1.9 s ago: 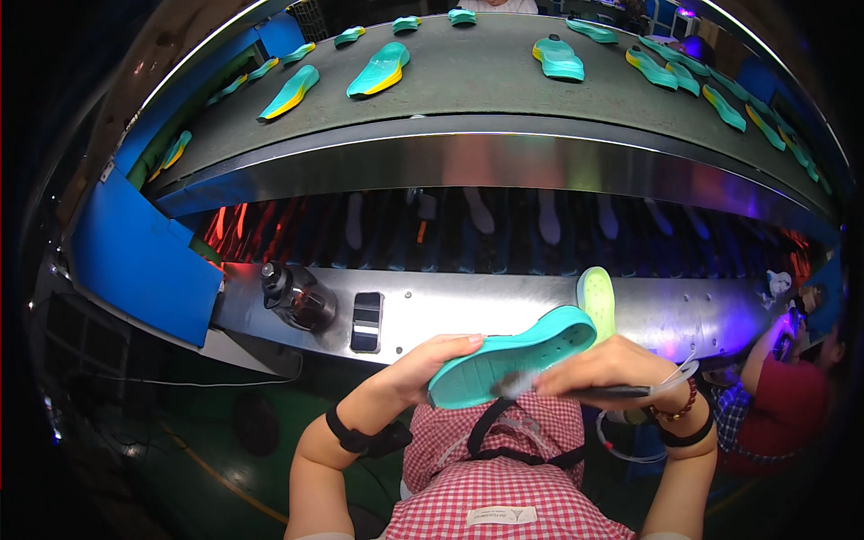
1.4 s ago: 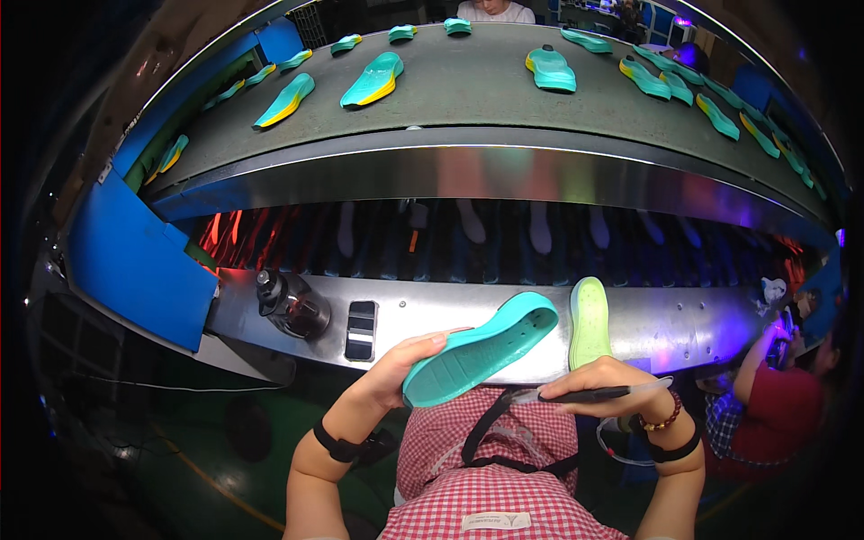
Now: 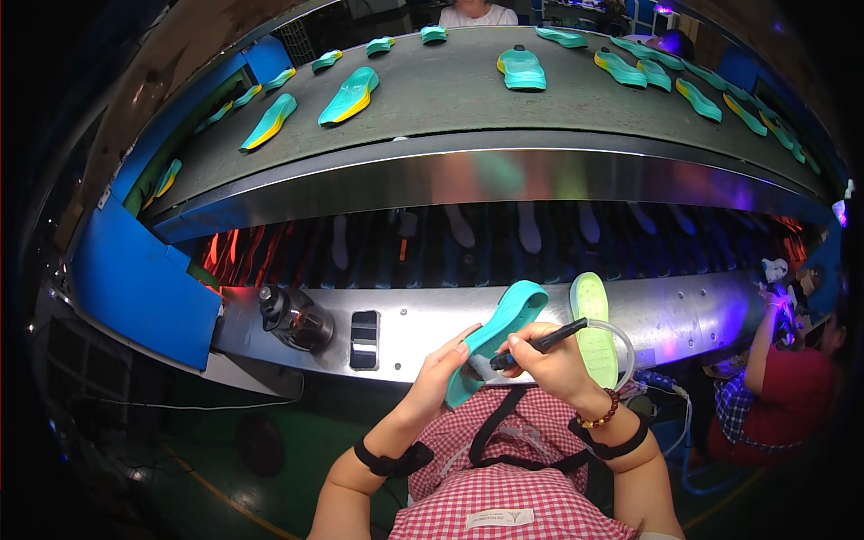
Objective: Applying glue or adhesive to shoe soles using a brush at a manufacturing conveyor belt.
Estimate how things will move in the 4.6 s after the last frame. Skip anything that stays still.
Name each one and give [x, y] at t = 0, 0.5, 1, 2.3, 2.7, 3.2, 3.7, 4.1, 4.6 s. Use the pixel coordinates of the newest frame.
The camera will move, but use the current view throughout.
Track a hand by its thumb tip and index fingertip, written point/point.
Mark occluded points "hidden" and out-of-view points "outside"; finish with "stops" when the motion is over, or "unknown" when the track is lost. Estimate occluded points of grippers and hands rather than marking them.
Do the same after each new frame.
black-handled glue brush: [532, 347] [553, 328] [515, 369] [606, 343] [624, 334] [612, 337] [637, 334] [625, 343] [560, 317]
teal and yellow shoe sole: [494, 340] [485, 342] [486, 337] [488, 222] [421, 79] stops
teal and yellow shoe sole: [521, 69] [521, 69] [521, 69] [521, 69] [521, 69] [506, 68] [529, 143] [515, 318] [526, 354]
left hand: [467, 345]/[481, 329] [457, 345]/[478, 327] [461, 342]/[478, 322] [433, 241]/[471, 211] [507, 97]/[493, 90] [540, 109]/[514, 86] [492, 180]/[480, 164] [464, 306]/[525, 305] [473, 331]/[532, 322]
right hand: [512, 341]/[504, 352] [538, 324]/[536, 314] [507, 368]/[510, 350] [625, 341]/[610, 334] [637, 334]/[623, 322] [605, 346]/[603, 331] [632, 339]/[635, 323] [625, 351]/[624, 331] [547, 323]/[542, 308]

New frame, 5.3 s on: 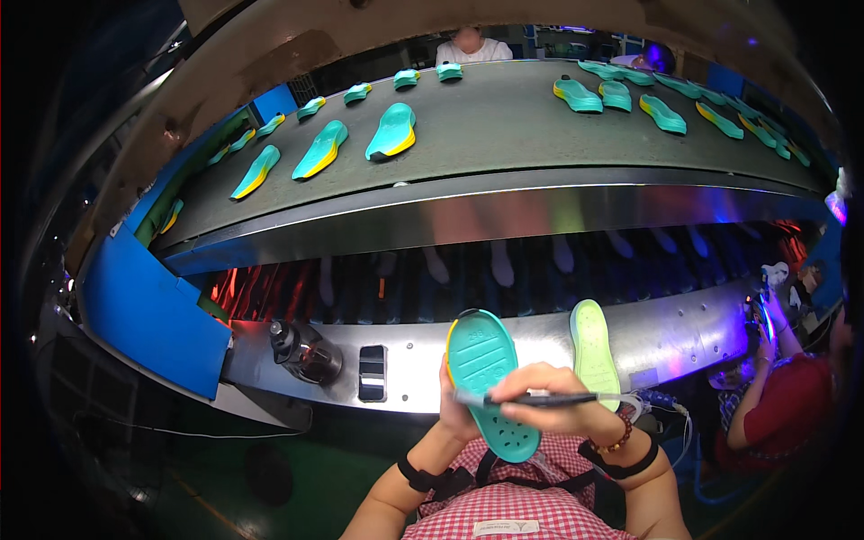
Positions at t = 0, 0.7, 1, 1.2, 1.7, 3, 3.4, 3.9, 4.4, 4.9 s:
black-handled glue brush: [527, 400] [555, 432] [555, 430] [550, 425] [554, 417] [592, 435] [555, 422] [589, 435] [585, 385] [586, 417]
teal and yellow shoe sole: [489, 383] [433, 363] [436, 363] [441, 360] [506, 335] [492, 382] [496, 383] [495, 381] [510, 340] [527, 333]
left hand: [444, 354]/[504, 347] [370, 359]/[443, 332] [366, 362]/[442, 328] [368, 361]/[448, 326] [451, 365]/[494, 346] [418, 355]/[468, 351] [434, 363]/[500, 344] [422, 365]/[485, 333] [452, 359]/[505, 324] [476, 361]/[510, 325]
right hand: [512, 409]/[504, 395] [535, 440]/[526, 425] [540, 437]/[530, 421] [541, 434]/[530, 420] [549, 433]/[536, 416] [587, 444]/[576, 429] [547, 428]/[541, 416] [567, 444]/[558, 428] [590, 395]/[581, 380] [580, 426]/[570, 413]

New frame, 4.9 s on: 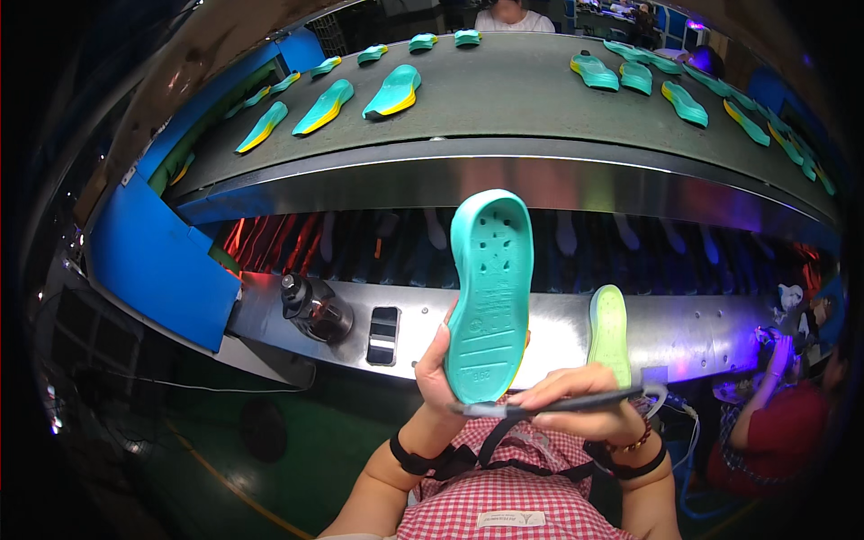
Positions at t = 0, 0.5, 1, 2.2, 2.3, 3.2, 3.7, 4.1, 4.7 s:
black-handled glue brush: [547, 404] [558, 441] [584, 422] [626, 383] [662, 347] hidden hidden hidden hidden
teal and yellow shoe sole: [490, 298] [518, 313] [541, 379] [549, 308] [553, 224] [444, 75] stops
left hand: [442, 323]/[484, 292] [457, 320]/[513, 313] [517, 364]/[539, 364] [508, 305]/[534, 288] [510, 223]/[546, 206] unknown
right hand: [539, 412]/[529, 395] [552, 451]/[536, 439] [583, 426]/[561, 423] [633, 388]/[618, 373] [679, 359]/[666, 341] [531, 272]/[515, 262] stops

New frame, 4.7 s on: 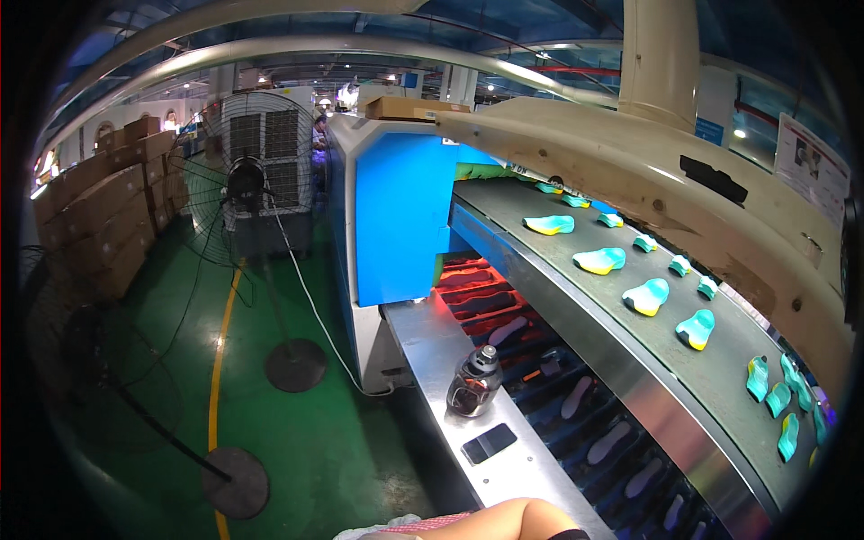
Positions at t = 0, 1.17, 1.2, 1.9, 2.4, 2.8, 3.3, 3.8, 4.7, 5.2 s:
teal and yellow shoe sole: [757, 377] [757, 377] [757, 377] [757, 377] [757, 377] [757, 377] [753, 385] [753, 448] outside outside
left hand: outside outside outside [748, 492]/[741, 494] [741, 408]/[742, 383] [730, 421]/[749, 369] [724, 421]/[741, 373] [725, 432]/[725, 422] [575, 518]/outside [578, 501]/[608, 532]
right hand: [619, 487]/[616, 476] [618, 525]/[617, 515] [618, 528]/[617, 517] outside outside outside outside outside outside outside

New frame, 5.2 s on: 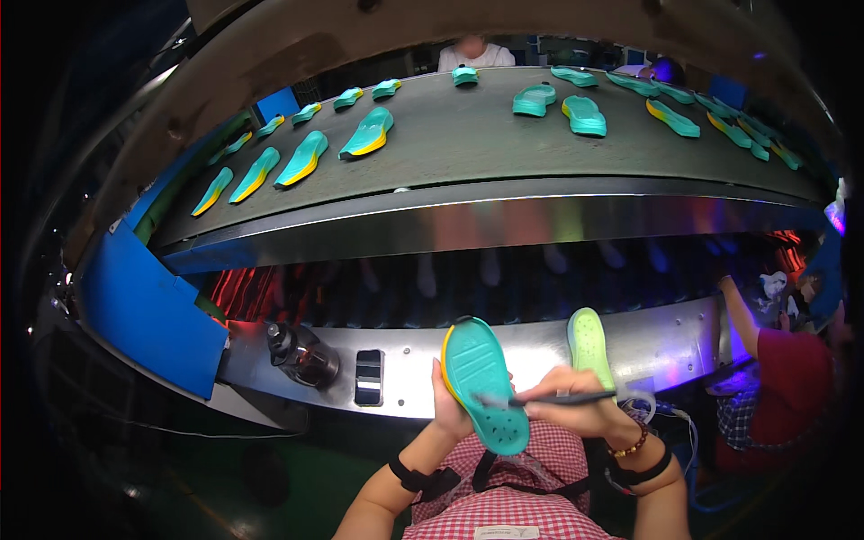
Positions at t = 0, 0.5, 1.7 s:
black-handled glue brush: [543, 400] [538, 410] [567, 427]
teal and yellow shoe sole: [483, 385] [497, 388] [465, 361]
left hand: [433, 361]/[494, 355] [450, 355]/[506, 346] [390, 353]/[471, 324]
right hand: [533, 413]/[524, 398] [531, 418]/[521, 401] [558, 436]/[548, 421]

